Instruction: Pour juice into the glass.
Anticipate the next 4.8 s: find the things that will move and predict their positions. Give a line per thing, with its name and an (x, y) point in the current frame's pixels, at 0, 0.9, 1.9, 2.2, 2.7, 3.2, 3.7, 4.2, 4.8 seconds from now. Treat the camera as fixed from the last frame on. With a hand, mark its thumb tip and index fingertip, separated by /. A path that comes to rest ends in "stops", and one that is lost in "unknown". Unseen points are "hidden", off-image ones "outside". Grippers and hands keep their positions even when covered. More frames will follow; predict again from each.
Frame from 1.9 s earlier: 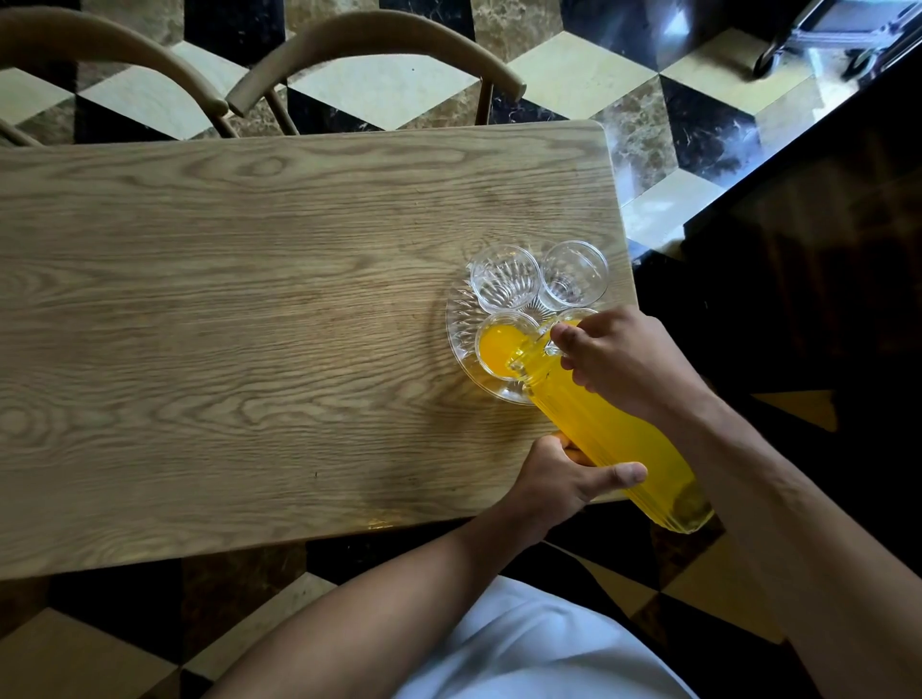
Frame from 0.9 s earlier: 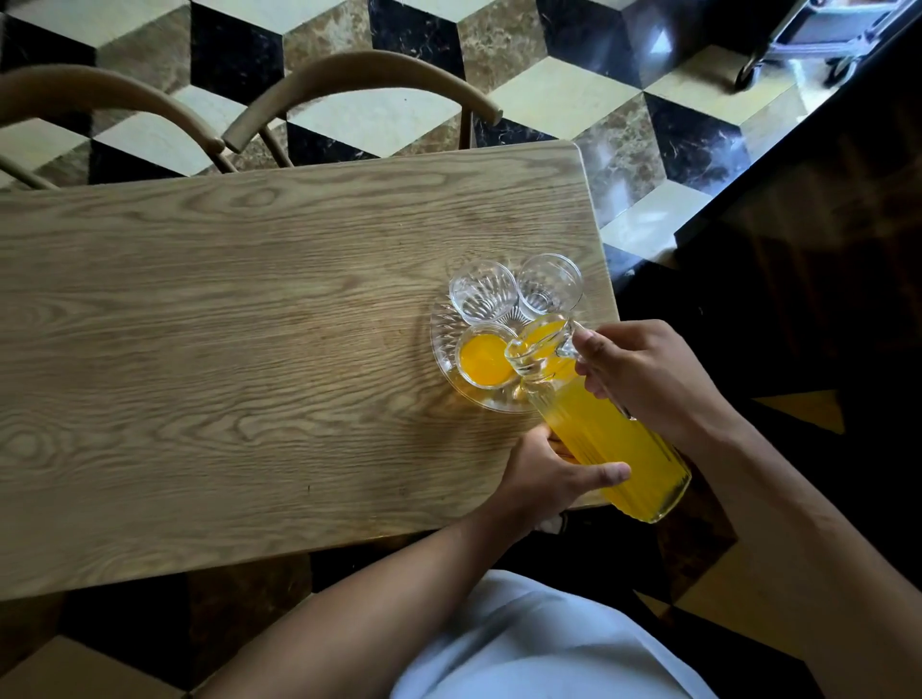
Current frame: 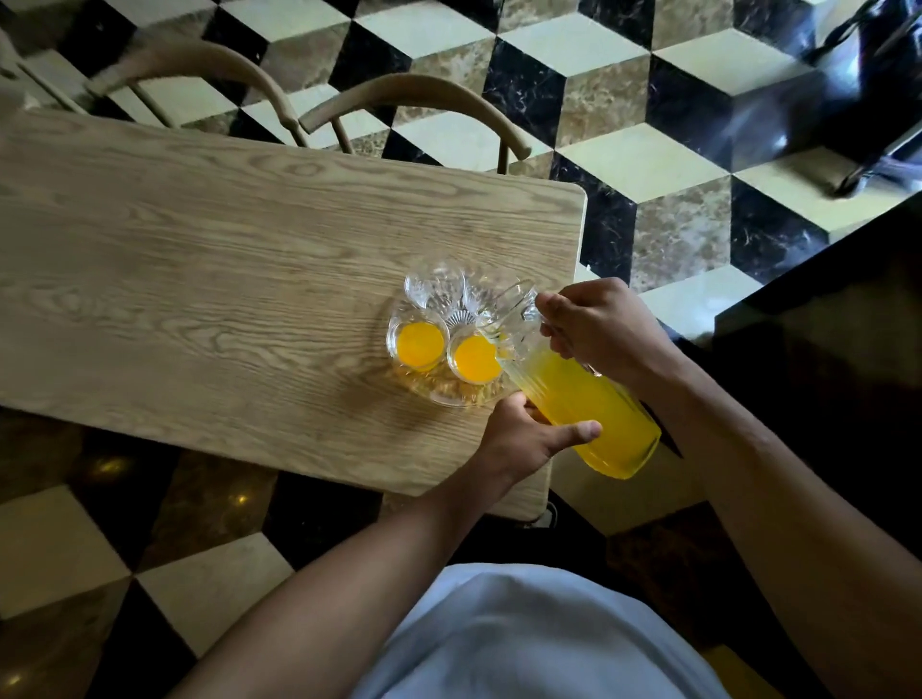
ribbed glass pitcher: (573, 389) (593, 343) (596, 318) (594, 314) (589, 311) stops
left hand: (600, 429)/(558, 415) (630, 375)/(582, 385) (634, 337)/(595, 365) (635, 330)/(598, 356) (631, 330)/(591, 356) (633, 322)/(596, 353) stops
right hand: (538, 290)/(545, 335) (548, 257)/(563, 293) (528, 246)/(551, 277) (521, 245)/(544, 274) (512, 243)/(534, 272) (509, 244)/(532, 274) stops

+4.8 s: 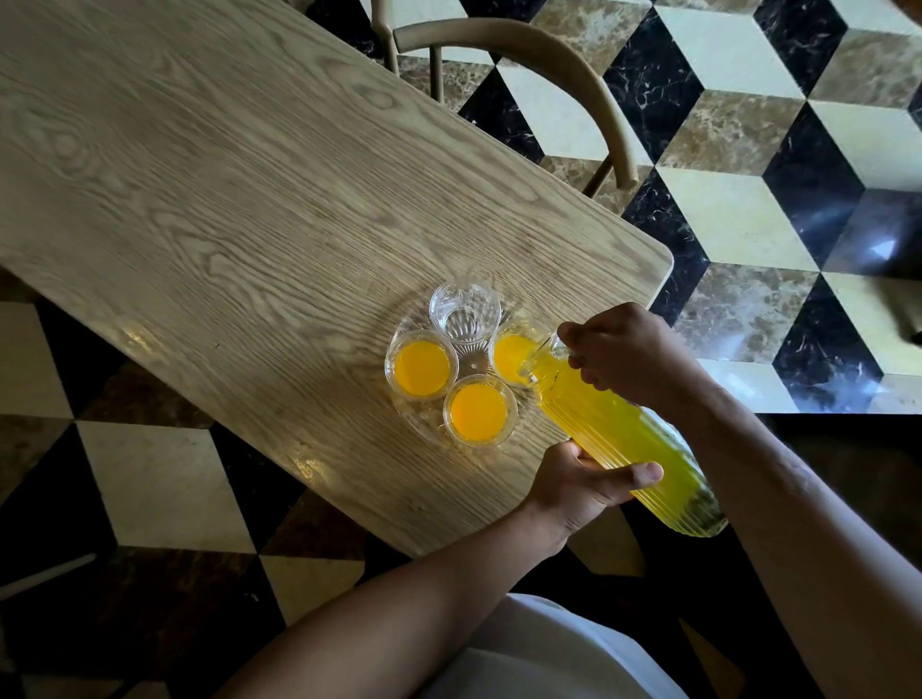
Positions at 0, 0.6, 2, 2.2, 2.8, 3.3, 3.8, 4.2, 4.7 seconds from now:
ribbed glass pitcher: (621, 434) (619, 433) (579, 393) (576, 386) (562, 371) (557, 365) (554, 365) (554, 362) (550, 352)
left hand: (664, 472)/(602, 467) (659, 471)/(590, 464) (615, 432)/(555, 428) (610, 426)/(549, 426) (600, 402)/(537, 412) (598, 400)/(540, 411) (590, 391)/(541, 404) (595, 391)/(546, 404) (596, 386)/(550, 401)
right hand: (561, 320)/(573, 365) (558, 318)/(568, 363) (524, 284)/(536, 331) (516, 275)/(527, 322) (490, 266)/(506, 310) (484, 260)/(502, 303) (481, 262)/(498, 303) (474, 259)/(492, 299) (463, 253)/(480, 292)

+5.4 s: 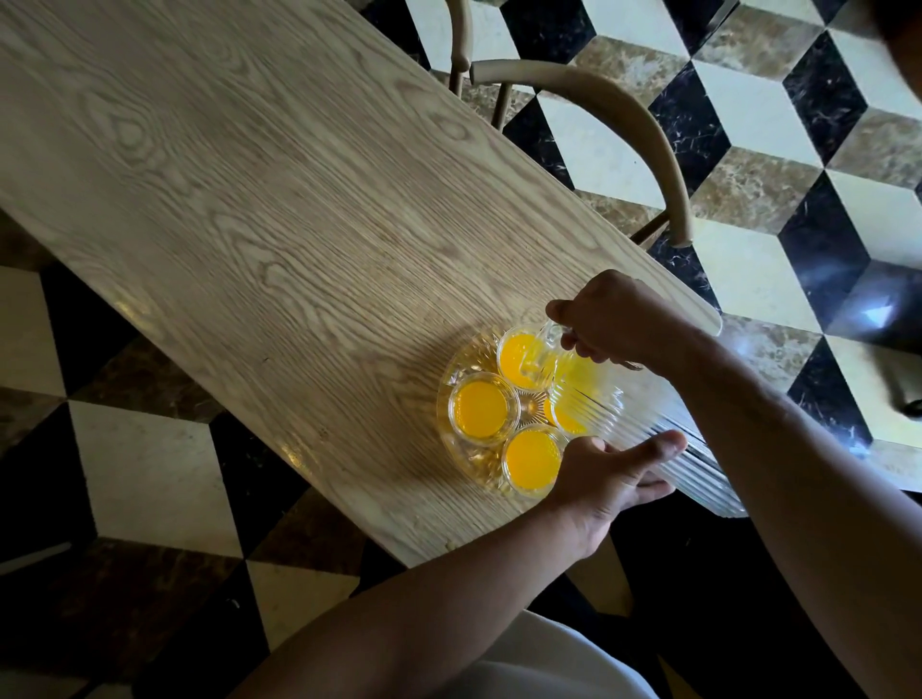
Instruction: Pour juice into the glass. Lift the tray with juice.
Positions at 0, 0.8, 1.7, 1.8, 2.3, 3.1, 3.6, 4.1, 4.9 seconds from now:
ribbed glass pitcher: (631, 414) (623, 403) (636, 424) (637, 427) (666, 470) (660, 675) (448, 613) (314, 326) (398, 229)
left hand: (687, 444)/(645, 458) (702, 436)/(673, 440) (704, 472)/(631, 498) (705, 475)/(620, 485) (703, 547)/(617, 496) outside/(582, 639) outside/(394, 564) (281, 398)/(310, 312) (349, 270)/(395, 224)
right hand: (550, 307)/(568, 347) (541, 305)/(554, 339) (590, 300)/(599, 355) (597, 303)/(604, 357) (722, 372)/(700, 421) (810, 643)/(733, 650) (494, 604)/(450, 647) (269, 273)/(269, 301) (323, 270)/(323, 247)

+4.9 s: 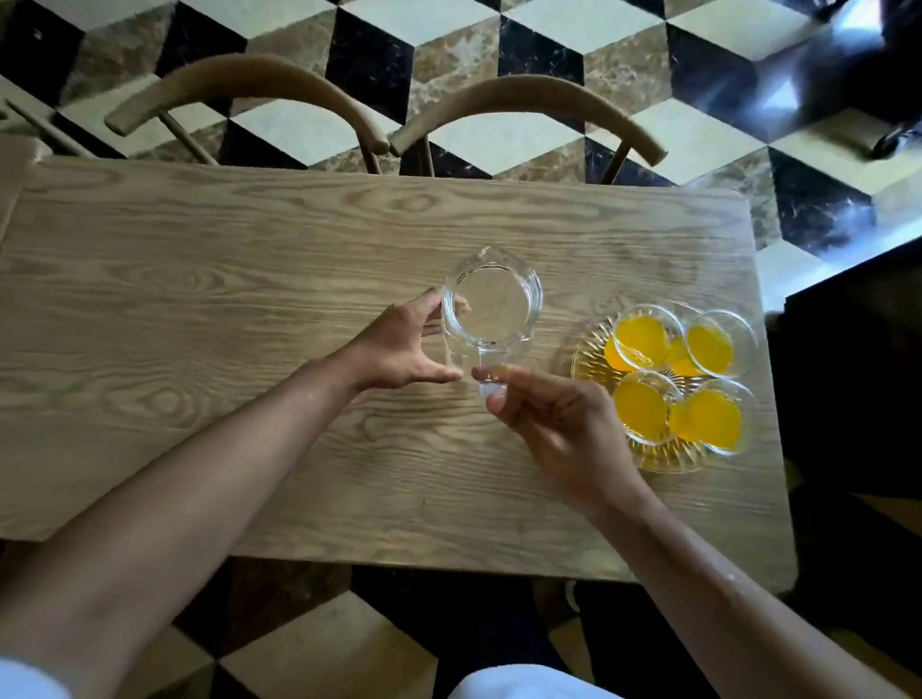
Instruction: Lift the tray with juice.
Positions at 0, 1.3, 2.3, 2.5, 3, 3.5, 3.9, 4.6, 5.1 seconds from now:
ribbed glass pitcher: (487, 317) (487, 324) (474, 333) stops
left hand: (455, 379)/(460, 313) (459, 384)/(467, 322) (498, 466)/(456, 402) (531, 486)/(479, 429) (637, 476)/(607, 422) (583, 408)/(573, 382) (560, 381)/(556, 381) (574, 367)/(561, 365) (579, 367)/(574, 366)
right hand: (493, 398)/(480, 380) (483, 395)/(477, 371) (676, 448)/(668, 394) (756, 465)/(744, 404) (879, 460)/(867, 411) (806, 407)/(807, 387) (766, 390)/(769, 376) (747, 380)/(748, 377) (738, 383)/(744, 386)

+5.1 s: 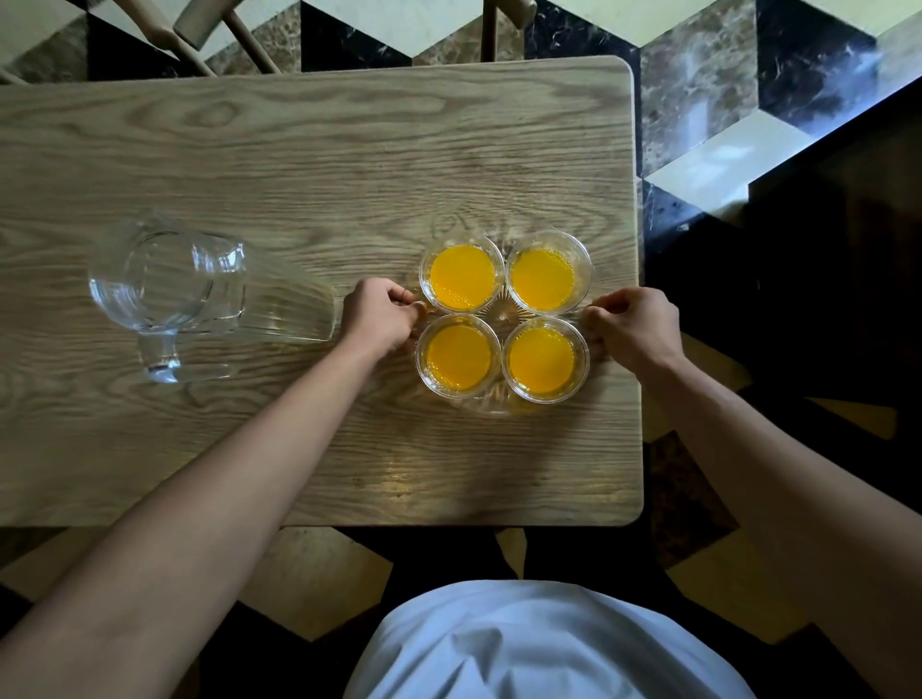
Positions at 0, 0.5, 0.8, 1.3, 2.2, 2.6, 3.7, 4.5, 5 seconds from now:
round glass tray: (500, 326) (500, 327) (500, 326) (500, 328) (500, 364) (493, 398) (439, 543) (271, 686) outside
clear drinking glass: (458, 356) (457, 355) (457, 355) (458, 357) (453, 403) (441, 445) (412, 638) outside outside
clear drinking glass: (545, 359) (544, 359) (544, 359) (545, 359) (547, 408) (541, 450) (501, 597) outside outside
clear drinking glass: (547, 274) (548, 273) (548, 274) (546, 273) (551, 314) (544, 351) (442, 509) outside outside
clear drinking glass: (462, 274) (461, 273) (462, 273) (460, 275) (457, 314) (446, 351) (354, 559) outside outside
left hand: (418, 307)/(415, 305) (415, 307)/(417, 311) (414, 307)/(417, 313) (410, 312)/(415, 315) (409, 345)/(412, 352) (398, 378)/(398, 387) (333, 604)/(343, 593) outside outside
right hand: (588, 312)/(588, 317) (586, 311)/(588, 319) (587, 309)/(588, 320) (588, 310)/(590, 317) (594, 347)/(600, 353) (589, 380)/(595, 389) (524, 474)/(516, 486) (302, 593)/(298, 616) (133, 681)/(132, 695)

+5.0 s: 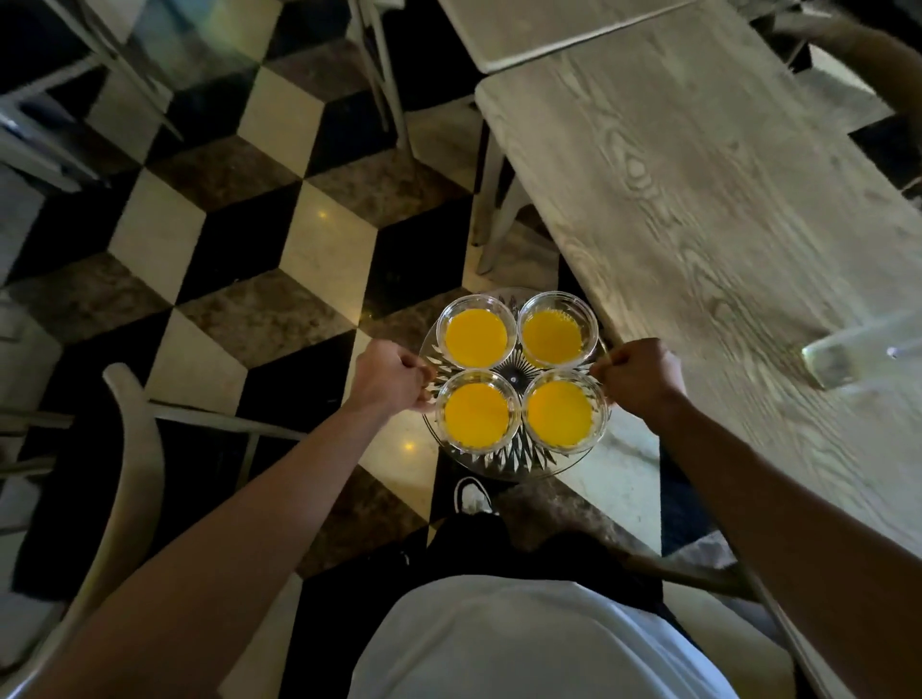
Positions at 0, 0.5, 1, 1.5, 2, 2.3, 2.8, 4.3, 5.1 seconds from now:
round glass tray: (514, 385) (432, 322) (359, 227) (298, 156) (230, 93) (222, 65) outside outside outside
clear drinking glass: (477, 412) (402, 350) (333, 261) (275, 186) (207, 118) (199, 89) outside outside outside
clear drinking glass: (563, 411) (477, 335) (400, 231) (336, 156) (265, 94) (255, 65) outside outside outside
clear drinking glass: (556, 330) (459, 264) (372, 172) (309, 103) (245, 44) (234, 19) outside outside outside
clear drinking glass: (477, 333) (389, 281) (309, 200) (252, 131) (192, 67) (183, 42) outside outside outside
left hand: (415, 378)/(419, 376) (343, 330)/(345, 331) (271, 260)/(284, 259) (214, 188)/(226, 185) (158, 116)/(159, 107) (155, 87)/(159, 84) (136, 4)/(145, 5) outside outside
right hand: (601, 372)/(596, 376) (506, 287)/(501, 296) (425, 186)/(417, 191) (356, 116)/(351, 118) (291, 61)/(286, 66) (273, 26)/(268, 31) outside outside outside

